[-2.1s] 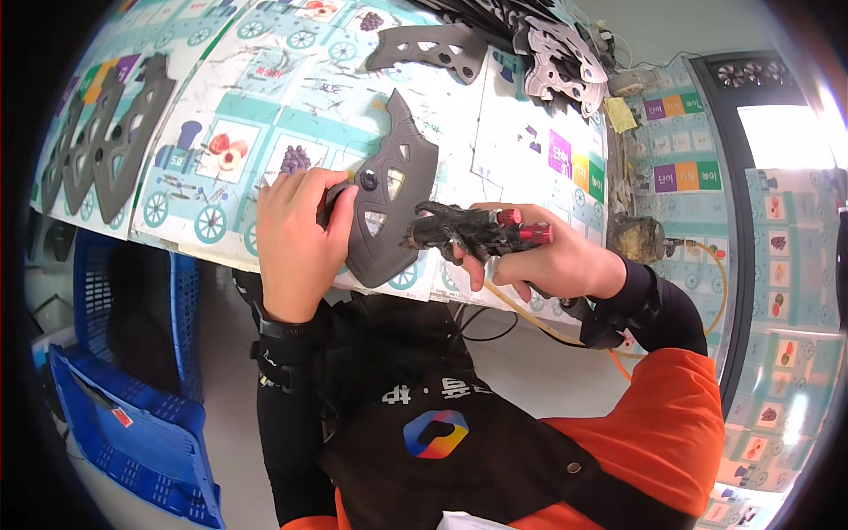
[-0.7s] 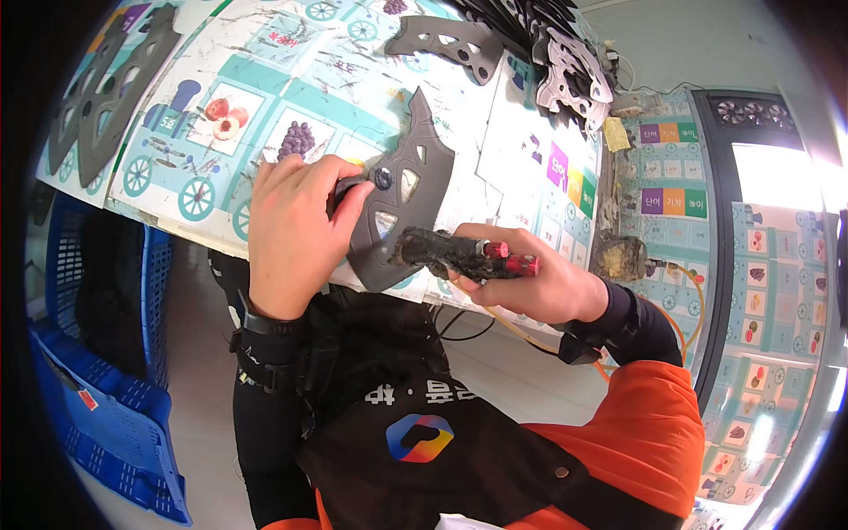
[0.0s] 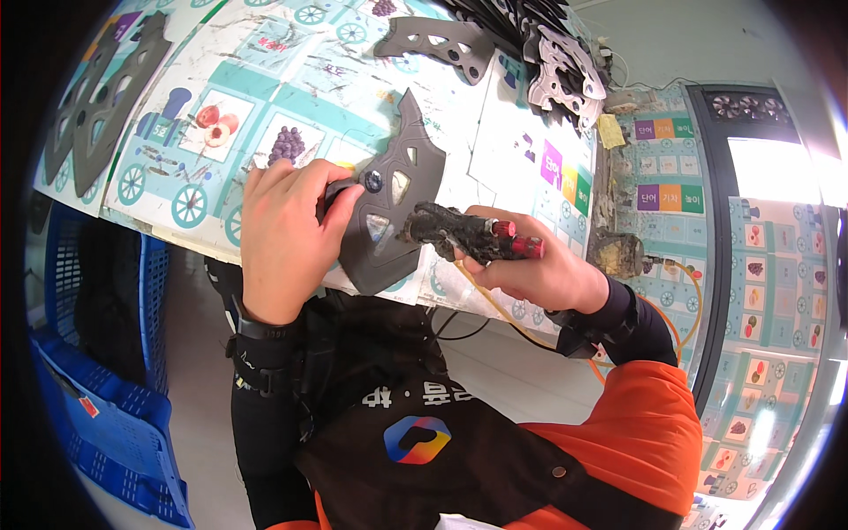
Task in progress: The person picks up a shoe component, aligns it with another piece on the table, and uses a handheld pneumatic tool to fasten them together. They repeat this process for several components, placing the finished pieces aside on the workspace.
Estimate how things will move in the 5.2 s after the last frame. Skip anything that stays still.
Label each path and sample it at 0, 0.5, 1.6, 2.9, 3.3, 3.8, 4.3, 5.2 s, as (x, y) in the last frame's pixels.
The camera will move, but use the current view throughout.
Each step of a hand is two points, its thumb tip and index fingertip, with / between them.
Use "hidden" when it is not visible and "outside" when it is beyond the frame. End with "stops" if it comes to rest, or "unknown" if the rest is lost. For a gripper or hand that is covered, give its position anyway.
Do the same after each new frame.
black pneumatic spray gun with red knobs: (469, 235) (481, 217) (497, 171) (491, 186) (484, 181) (471, 197) (469, 227) (451, 244)
right hand: (478, 275)/(458, 240) (482, 257)/(465, 234) (503, 225)/(489, 207) (498, 233)/(482, 211) (488, 229)/(471, 204) (480, 243)/(458, 216) (466, 259)/(458, 241) (450, 277)/(442, 260)

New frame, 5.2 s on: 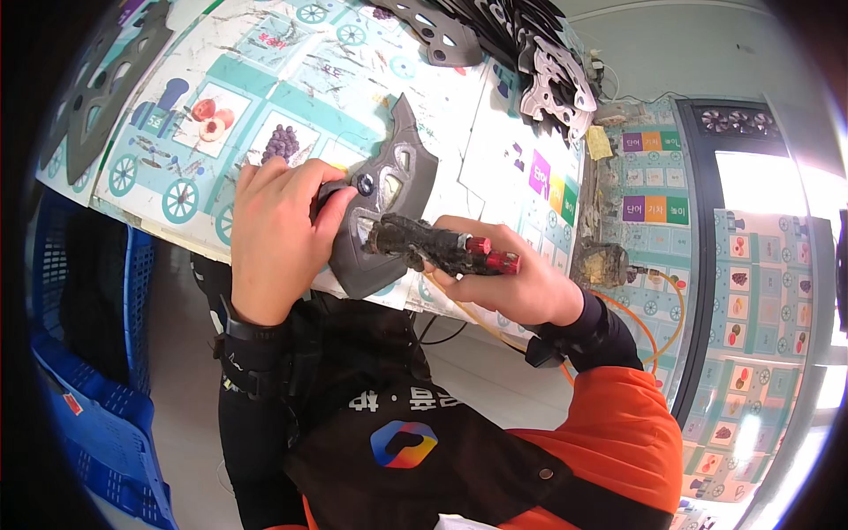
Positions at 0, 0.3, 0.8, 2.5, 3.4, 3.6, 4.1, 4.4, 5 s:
black pneumatic spray gun with red knobs: (440, 248) (444, 263) (523, 211) (527, 227) (522, 229) (499, 239) (459, 248) (455, 250) (451, 252)
gray shoe panel with cutouts: (390, 199) (384, 194) (361, 151) outside stops
gray shoe panel with cutouts: (429, 26) (429, 26) (429, 26) (350, 61) (366, 190) (379, 188) (393, 201) (389, 195) (387, 195)
left hand: (346, 191)/(334, 184) (340, 185)/(326, 178) (302, 125)/(297, 107) (451, 7)/(431, 14) (327, 197)/(317, 153) (346, 194)/(339, 159) (352, 202)/(351, 173) stops
right hand: (438, 280)/(430, 263) (455, 295)/(429, 258) (524, 238)/(533, 207) (524, 258)/(549, 233) (537, 274)/(506, 239) (500, 281)/(476, 261) (468, 288)/(452, 270) (466, 287)/(448, 266) (464, 287)/(444, 264)

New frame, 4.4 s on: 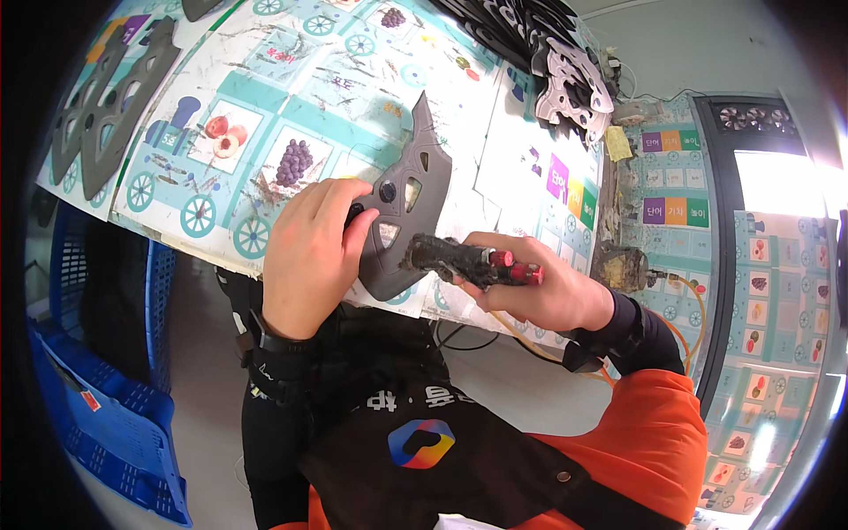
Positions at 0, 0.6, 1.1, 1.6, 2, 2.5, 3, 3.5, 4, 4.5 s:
black pneumatic spray gun with red knobs: (470, 262) (466, 264) (475, 246) (487, 230) (495, 215) (499, 196) (501, 178) (495, 169) (491, 175) (496, 196)
right hand: (481, 298)/(464, 277) (479, 299)/(460, 276) (487, 283)/(469, 260) (492, 269)/(476, 247) (498, 251)/(484, 232) (500, 236)/(489, 221) (504, 224)/(495, 210) (498, 232)/(496, 218) (492, 223)/(484, 210) (496, 236)/(491, 223)

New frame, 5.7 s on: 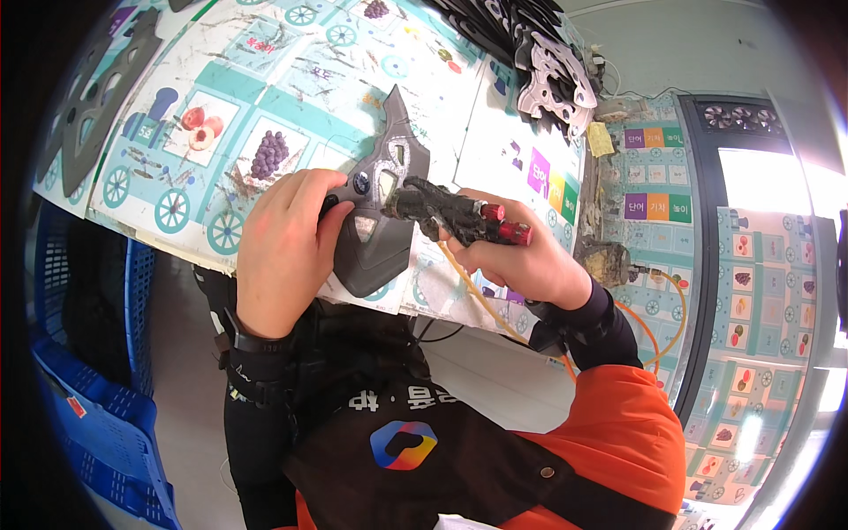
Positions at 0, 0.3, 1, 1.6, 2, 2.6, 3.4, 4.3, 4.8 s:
black pneumatic spray gun with red knobs: (456, 215) (457, 230) (432, 230) (444, 263) (515, 224) (520, 211) stops
gray shoe panel with cutouts: hidden hidden hidden hidden hidden hidden outside outside (367, 186)
right hand: (462, 254)/(443, 234) (466, 270)/(449, 250) (446, 272)/(425, 248) (456, 294)/(435, 263) (513, 257)/(513, 214) (491, 282)/(509, 250) (472, 301)/(487, 281) (478, 303)/(493, 287) (510, 243)/(536, 207)

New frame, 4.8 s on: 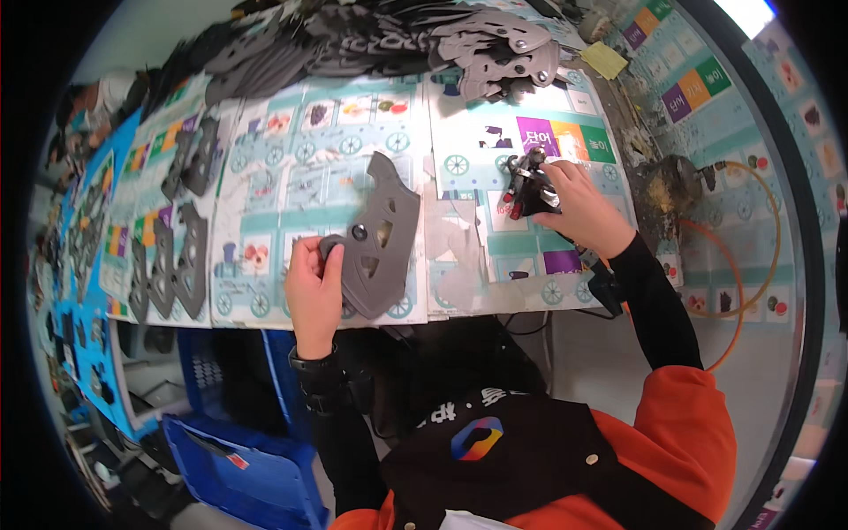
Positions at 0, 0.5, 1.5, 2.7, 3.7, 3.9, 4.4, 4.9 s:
black pneumatic spray gun with red knobs: (530, 188) (545, 174) (431, 272) (434, 247) (428, 212) (426, 206) (424, 191) (415, 185)
left hand: (338, 247)/(332, 247) (355, 253)/(340, 256) (354, 264)/(341, 255) stops
right hand: (541, 218)/(546, 172) (561, 202)/(546, 167) (450, 301)/(431, 277) (455, 276)/(443, 261) (452, 246)/(436, 232) (451, 243)/(436, 230) (446, 229)/(442, 230) (437, 222)/(427, 212)

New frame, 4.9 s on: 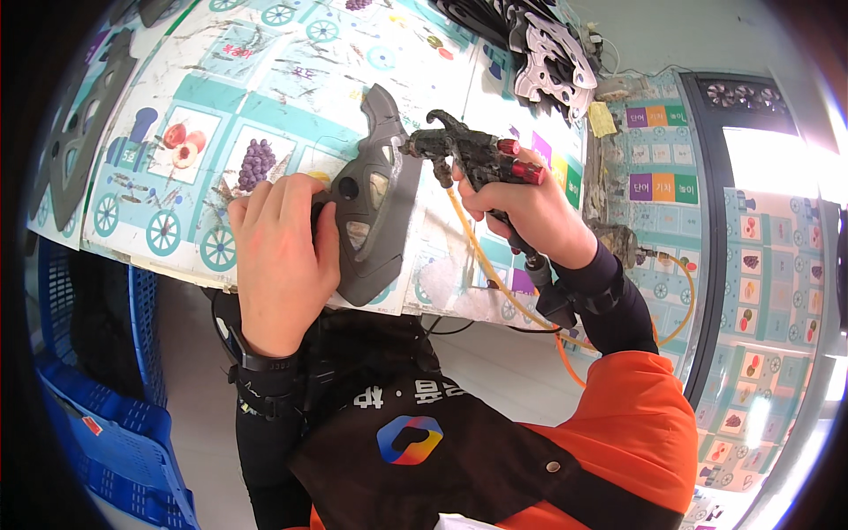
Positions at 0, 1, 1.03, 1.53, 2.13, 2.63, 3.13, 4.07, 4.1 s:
black pneumatic spray gun with red knobs: (474, 152) (471, 183) (472, 183) (456, 180) (447, 209) (448, 230) (428, 227) (510, 214) (515, 207)
left hand: (318, 209)/(319, 189) (320, 210)/(319, 192) (320, 210)/(319, 192) (322, 210)/(319, 192) (322, 207)/(320, 188) (323, 208)/(319, 191) (322, 202)/(318, 192) (313, 184)/(308, 174) (323, 195)/(316, 183)
right hand: (472, 205)/(462, 187) (476, 232)/(462, 210) (476, 233)/(463, 211) (465, 232)/(446, 208) (458, 258)/(428, 215) (452, 269)/(438, 252) (431, 267)/(420, 250) (524, 253)/(515, 206) (523, 245)/(518, 201)

